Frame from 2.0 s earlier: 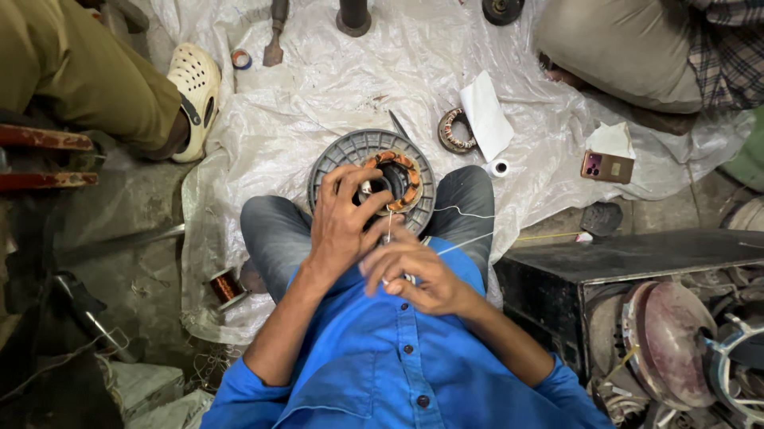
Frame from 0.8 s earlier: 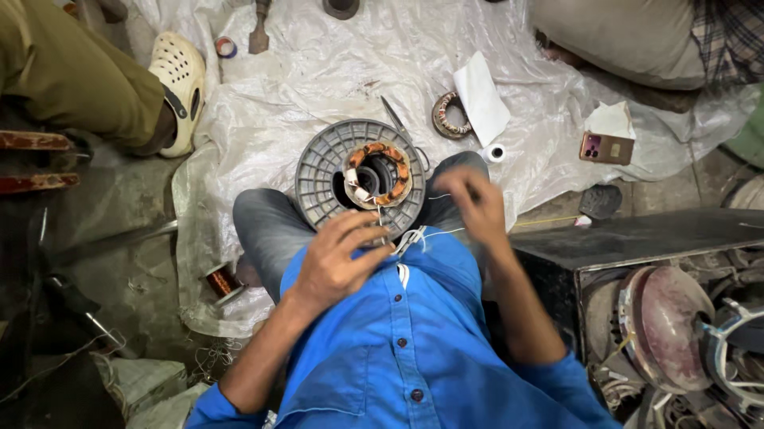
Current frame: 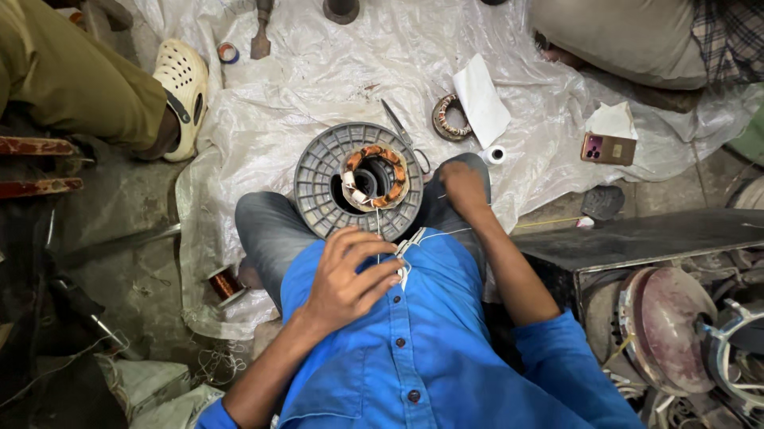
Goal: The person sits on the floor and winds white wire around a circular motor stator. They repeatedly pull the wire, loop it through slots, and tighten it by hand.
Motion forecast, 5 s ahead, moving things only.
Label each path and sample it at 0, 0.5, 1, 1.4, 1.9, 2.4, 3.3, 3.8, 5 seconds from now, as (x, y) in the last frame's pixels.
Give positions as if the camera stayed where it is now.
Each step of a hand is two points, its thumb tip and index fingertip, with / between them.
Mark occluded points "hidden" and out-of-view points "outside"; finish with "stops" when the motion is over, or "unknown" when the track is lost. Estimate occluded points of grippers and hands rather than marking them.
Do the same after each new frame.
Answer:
white binding wire: (389, 250) (383, 257) (381, 262) (380, 262) (379, 262) (379, 263) (360, 259) (352, 260) (386, 208)
left hand: (396, 280)/(397, 265) (401, 241)/(390, 209) (380, 225)/(374, 221) (379, 220)/(364, 191) (379, 220)/(364, 191) (374, 220)/(364, 191) (400, 271)/(405, 253) (408, 282)/(420, 265) (366, 267)/(391, 266)
right hand: (443, 180)/(443, 178) (431, 227)/(431, 216) (418, 224)/(425, 217) (413, 186)/(420, 184) (416, 181)/(425, 179) (408, 174)/(409, 171) (386, 329)/(372, 321) (425, 249)/(417, 242) (617, 161)/(624, 162)

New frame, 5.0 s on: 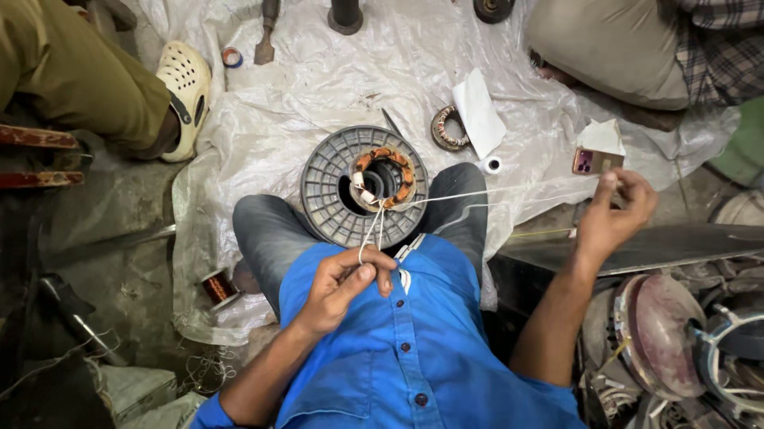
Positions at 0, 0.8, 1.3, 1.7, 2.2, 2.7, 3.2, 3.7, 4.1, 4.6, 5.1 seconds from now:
white binding wire: (389, 211) (393, 212) (400, 208) (401, 211) (381, 183) (386, 184) (384, 181) (383, 179) (388, 176) (399, 194) (474, 203)
left hand: (370, 269)/(394, 268) (357, 187)/(351, 162) (377, 222)/(375, 199) (375, 220)/(370, 197) (379, 223)/(367, 200) (380, 216)/(370, 201) (376, 215)/(366, 199) (376, 214)/(371, 196) (378, 217)/(377, 202) stops
right hand: (613, 170)/(620, 171) (391, 238)/(391, 231) (394, 242)/(396, 237) (384, 245)/(388, 241) (378, 196)/(378, 191) (380, 192)/(384, 187) (378, 191)/(386, 183) (378, 188)/(386, 180) (384, 185)/(394, 175) (397, 220)/(412, 211) (649, 192)/(647, 188)

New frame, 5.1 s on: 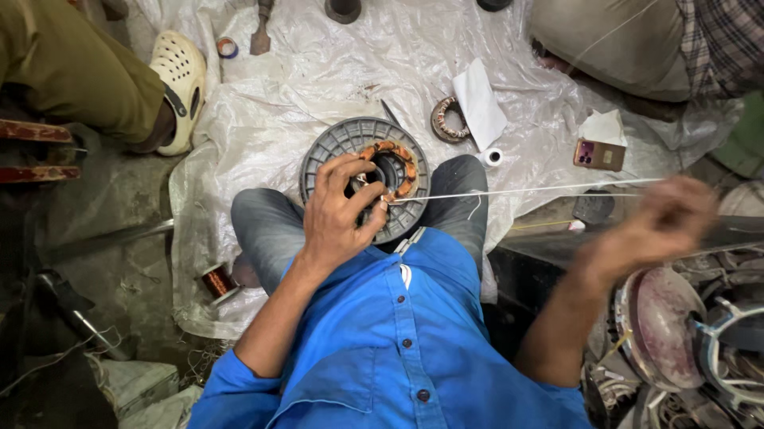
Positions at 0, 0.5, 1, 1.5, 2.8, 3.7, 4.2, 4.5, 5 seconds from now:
white binding wire: (477, 194) (403, 208) (379, 238) (410, 235) (394, 218) (390, 223) (392, 224) (392, 221) (381, 222)
left hand: (381, 205)/(380, 190) (382, 205)/(382, 189) (384, 207)/(391, 193) (402, 269)/(413, 258) (400, 235)/(399, 230) (381, 210)/(373, 184) (384, 221)/(387, 207) (388, 221)/(390, 210) (365, 221)/(373, 209)
right hand: (657, 182)/(653, 179) (400, 223)/(413, 212) (371, 277)/(372, 266) (449, 177)/(460, 173) (419, 239)/(423, 224) (406, 175)/(404, 171) (390, 190)/(390, 175) (395, 185)/(397, 165) (399, 180)/(397, 165)

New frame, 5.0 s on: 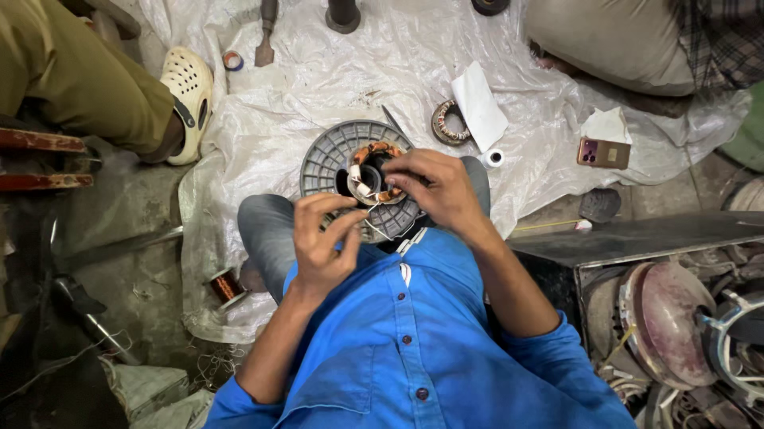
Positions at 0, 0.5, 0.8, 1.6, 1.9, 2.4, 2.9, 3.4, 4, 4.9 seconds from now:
white binding wire: (374, 222) (380, 224) (383, 256) (391, 256) (378, 223) (367, 237) (369, 206) (362, 222) (407, 197) (409, 202)
left hand: (359, 221)/(365, 209) (395, 241)/(396, 229) (424, 263)/(431, 244) (430, 321)/(445, 304) (406, 304)/(436, 279) (406, 278)/(420, 294) (353, 256)/(372, 268) (371, 247)/(386, 261) (366, 167)/(369, 154) (377, 205)/(379, 193)
right hand: (391, 180)/(388, 166) (410, 193)/(412, 168) (394, 372)/(376, 350) (417, 226)/(411, 221) (506, 196)/(492, 198) (437, 216)/(452, 183) (558, 170)/(564, 176) (386, 232)/(378, 219) (394, 222)/(396, 217) (388, 227)/(391, 220)

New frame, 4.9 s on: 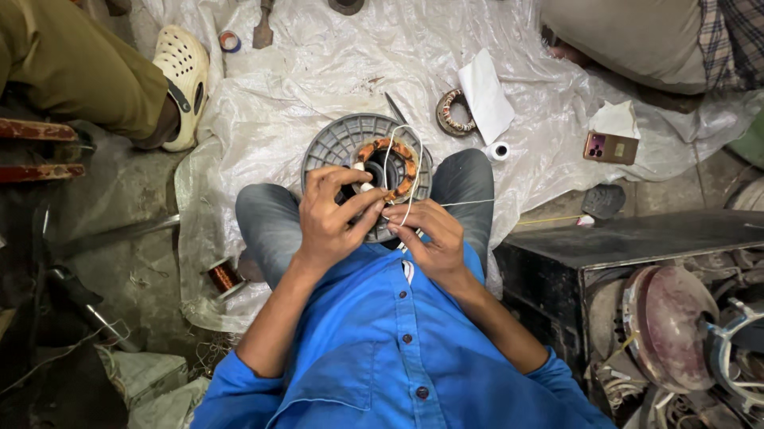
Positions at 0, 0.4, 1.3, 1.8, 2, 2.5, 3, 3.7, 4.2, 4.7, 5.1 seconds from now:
white binding wire: (412, 200) (412, 199) (414, 201) (394, 169) (400, 173) (393, 172) (395, 161) (401, 201) (443, 199) (392, 227) (386, 223)
right hand: (390, 225)/(394, 219) (392, 225)/(395, 218) (390, 223)/(399, 220) (379, 181)/(391, 177) (382, 184)/(393, 180) (380, 184)/(390, 178) (384, 175)/(393, 169) (413, 210)/(421, 204) (517, 174)/(541, 149) (388, 240)/(392, 229) (405, 265)/(402, 268)

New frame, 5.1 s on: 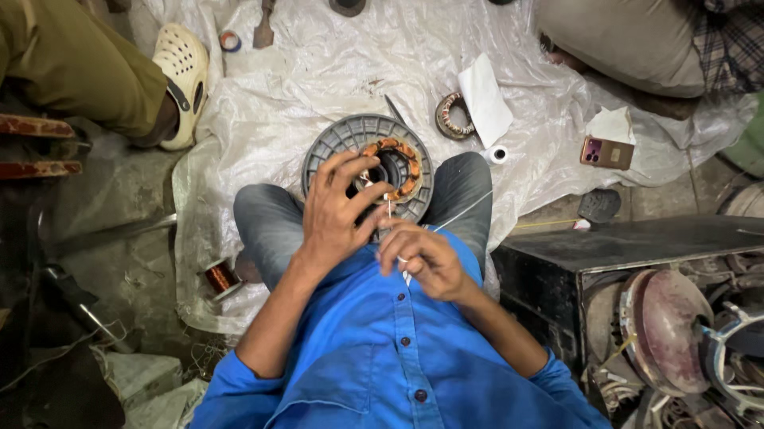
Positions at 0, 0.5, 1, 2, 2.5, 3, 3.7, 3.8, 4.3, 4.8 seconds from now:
white binding wire: (390, 223) (390, 221) (397, 249) (421, 234) (443, 274) (400, 292) (384, 295) stops
left hand: (388, 209)/(386, 190) (386, 207)/(389, 190) (404, 255)/(412, 246) (431, 267)/(428, 261) (391, 312)/(376, 309) (351, 290)/(350, 267) (380, 232)/(377, 225) (374, 222)/(372, 215) (382, 214)/(373, 181) (378, 215)/(374, 190)
right hand: (410, 265)/(406, 268) (390, 269)/(399, 269) (404, 292)/(414, 282) (428, 282)/(420, 225) (681, 175)/(688, 165) (593, 168)/(593, 163) (416, 231)/(415, 217) (416, 230)/(421, 215) (430, 184)/(437, 179) (430, 179)/(438, 176)

